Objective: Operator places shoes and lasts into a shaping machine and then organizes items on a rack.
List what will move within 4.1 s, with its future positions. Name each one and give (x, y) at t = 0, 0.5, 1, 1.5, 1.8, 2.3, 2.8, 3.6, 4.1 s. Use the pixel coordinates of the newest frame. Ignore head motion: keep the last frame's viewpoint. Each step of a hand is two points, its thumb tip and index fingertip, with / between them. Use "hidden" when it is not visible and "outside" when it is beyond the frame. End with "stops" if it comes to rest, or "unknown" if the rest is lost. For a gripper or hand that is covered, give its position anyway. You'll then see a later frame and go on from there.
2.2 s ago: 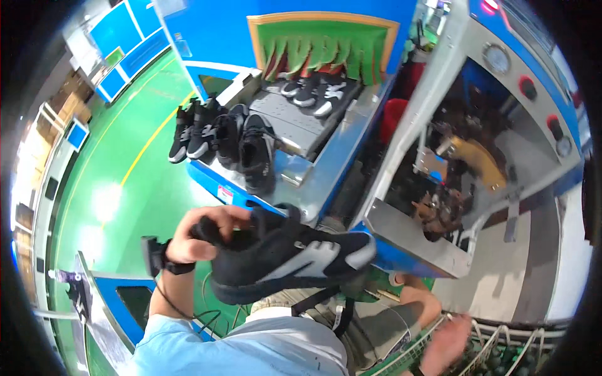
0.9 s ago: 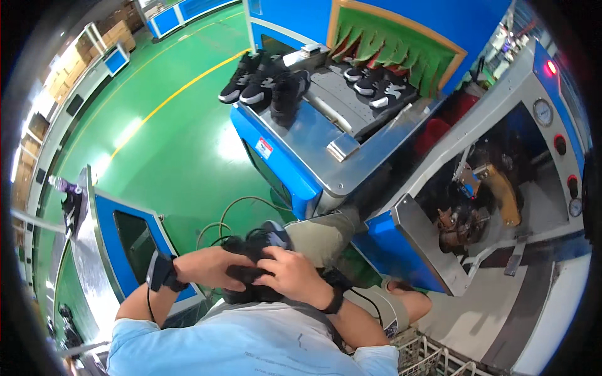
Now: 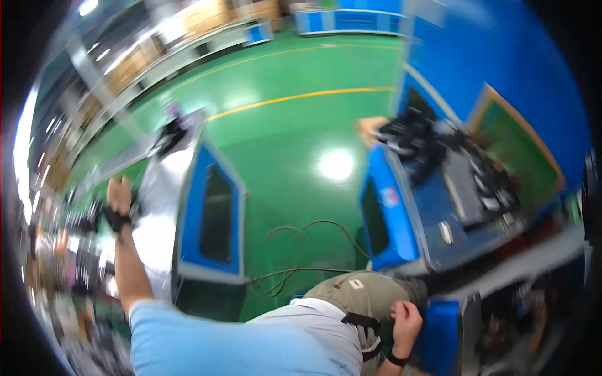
black and grey sneaker: (496, 193) (496, 193) (490, 202) (506, 222) (478, 266) (460, 210) (451, 198) (451, 204) (451, 204)
black and grey sneaker: (485, 167) (485, 167) (485, 167) (485, 167) (485, 167) (485, 167) (485, 167) (465, 167) (477, 169)
left hand: (122, 178)/(119, 181) (483, 184)/(472, 178) (501, 203)/(489, 187) (486, 232)/(495, 203) (449, 271)/(476, 237) (457, 216)/(452, 198) (446, 206)/(437, 185) (471, 176)/(470, 164) (457, 176)/(458, 154)
right hand: (400, 304)/(398, 304) (405, 347)/(403, 345) (378, 344)/(386, 343) (399, 342)/(400, 339) (388, 343)/(388, 342) (387, 352)/(392, 348) (390, 341)/(392, 338) (377, 341)/(381, 346) (394, 341)/(397, 340)

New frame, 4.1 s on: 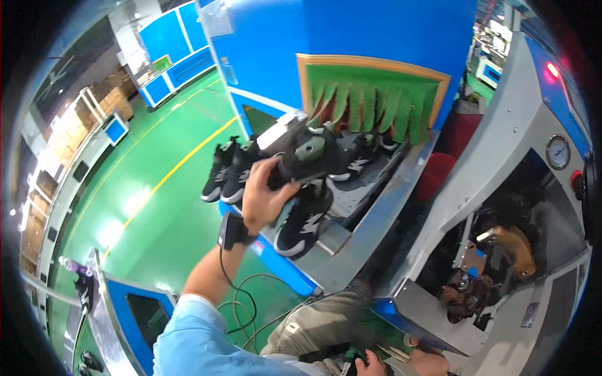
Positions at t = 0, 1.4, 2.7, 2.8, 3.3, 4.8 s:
black and grey sneaker: (313, 160) (273, 216) stops
black and grey sneaker: (354, 158) (354, 158) outside outside outside (516, 331)
green shoe last: hidden hidden (399, 324) (402, 323) (432, 344) (504, 274)
left hand: (293, 186)/(281, 161) (272, 192)/(259, 179) (391, 374)/(398, 340) (396, 369)/(398, 339) (393, 367)/(391, 368) (390, 375)/(388, 368)
right hand: (360, 359)/(367, 351) (353, 369)/(360, 361) outside/(428, 347) outside/(429, 351) outside/(447, 356) (476, 345)/(521, 326)

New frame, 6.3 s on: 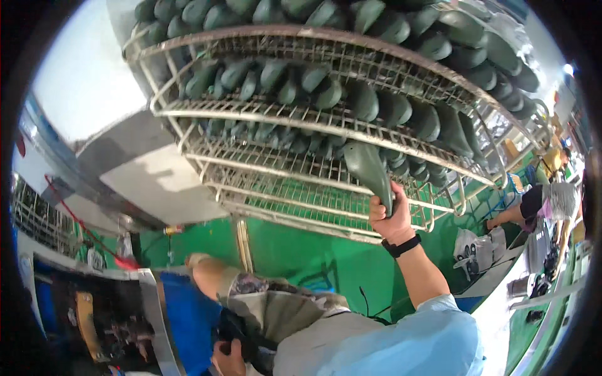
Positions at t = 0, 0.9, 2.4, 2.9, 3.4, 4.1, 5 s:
black and grey sneaker: (235, 334) (242, 340) (250, 336) (246, 346) (254, 327) (251, 337) (248, 338)
green shoe last: (368, 169) (271, 154) (305, 150) stops
left hand: (237, 340)/(229, 343) (248, 352)/(244, 358) (251, 342)/(242, 345) (254, 345)/(244, 349) (260, 330)/(251, 333) (255, 342)/(246, 348) (256, 343)/(246, 346)
right hand: (391, 183)/(380, 189) (307, 178)/(303, 159) (375, 241)/(369, 229) (383, 198)/(384, 194) (384, 178)/(385, 179) (357, 230)/(354, 219) (332, 219)/(334, 213)

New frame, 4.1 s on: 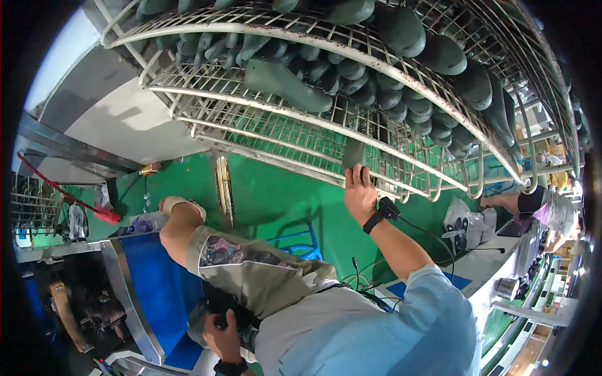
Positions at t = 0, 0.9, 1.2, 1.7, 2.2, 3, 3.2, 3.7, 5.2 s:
black and grey sneaker: (224, 305) (214, 304) (220, 318) (222, 324) (221, 306) outside outside hidden outside
black and grey sneaker: hidden hidden hidden hidden hidden outside outside outside (150, 365)
green shoe last: (286, 86) (286, 86) (270, 80) (317, 162) hidden hidden hidden hidden hidden
left hand: (228, 311)/(220, 317) (229, 311)/(220, 313) (229, 312)/(221, 316) (227, 313)/(220, 317) (217, 313)/(209, 317) outside outside outside outside
right hand: (352, 183)/(351, 170) (325, 167)/(328, 160) (289, 115)/(285, 78) (339, 182)/(345, 150) (405, 156)/(409, 152) (131, 267)/(130, 259) (149, 309)/(147, 302) (177, 298)/(175, 291) (173, 350)/(155, 328)

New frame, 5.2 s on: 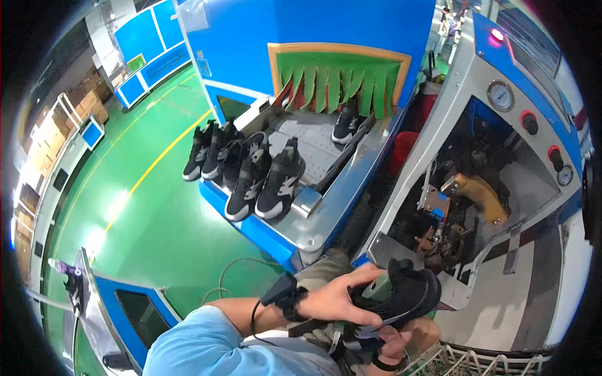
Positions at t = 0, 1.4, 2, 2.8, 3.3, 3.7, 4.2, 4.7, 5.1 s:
black and grey sneaker: (395, 301) (484, 235) (486, 245) (366, 320) (367, 333) (368, 352) (365, 318) (364, 319) (364, 325)
green shoe last: (378, 288) hidden (476, 209) (479, 252) outside hidden hidden hidden hidden
left hand: (374, 325)/(387, 283) (426, 263)/(425, 272) (419, 303)/(414, 307) (373, 309)/(365, 293) (352, 351)/(365, 346) (349, 373)/(362, 367) (351, 364)/(369, 358) (349, 365)/(364, 358) (347, 363)/(363, 358)
right hand: (382, 327)/(395, 297) (486, 224)/(499, 201) (481, 254)/(511, 229) (487, 269)/(475, 251) outside outside outside outside outside

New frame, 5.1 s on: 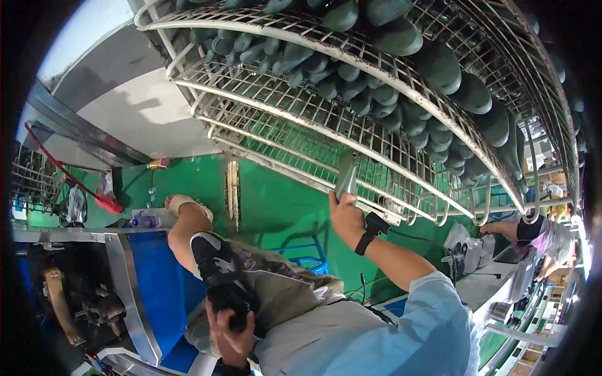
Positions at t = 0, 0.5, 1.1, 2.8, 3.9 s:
black and grey sneaker: (222, 277) (208, 276) (197, 258) outside hidden
left hand: (249, 317)/(231, 312) (252, 319)/(234, 313) (242, 314)/(228, 300) outside outside
right hand: (341, 209)/(334, 191) (351, 147)/(359, 139) (287, 120)/(293, 116) (160, 204)/(161, 202) (189, 310)/(186, 306)

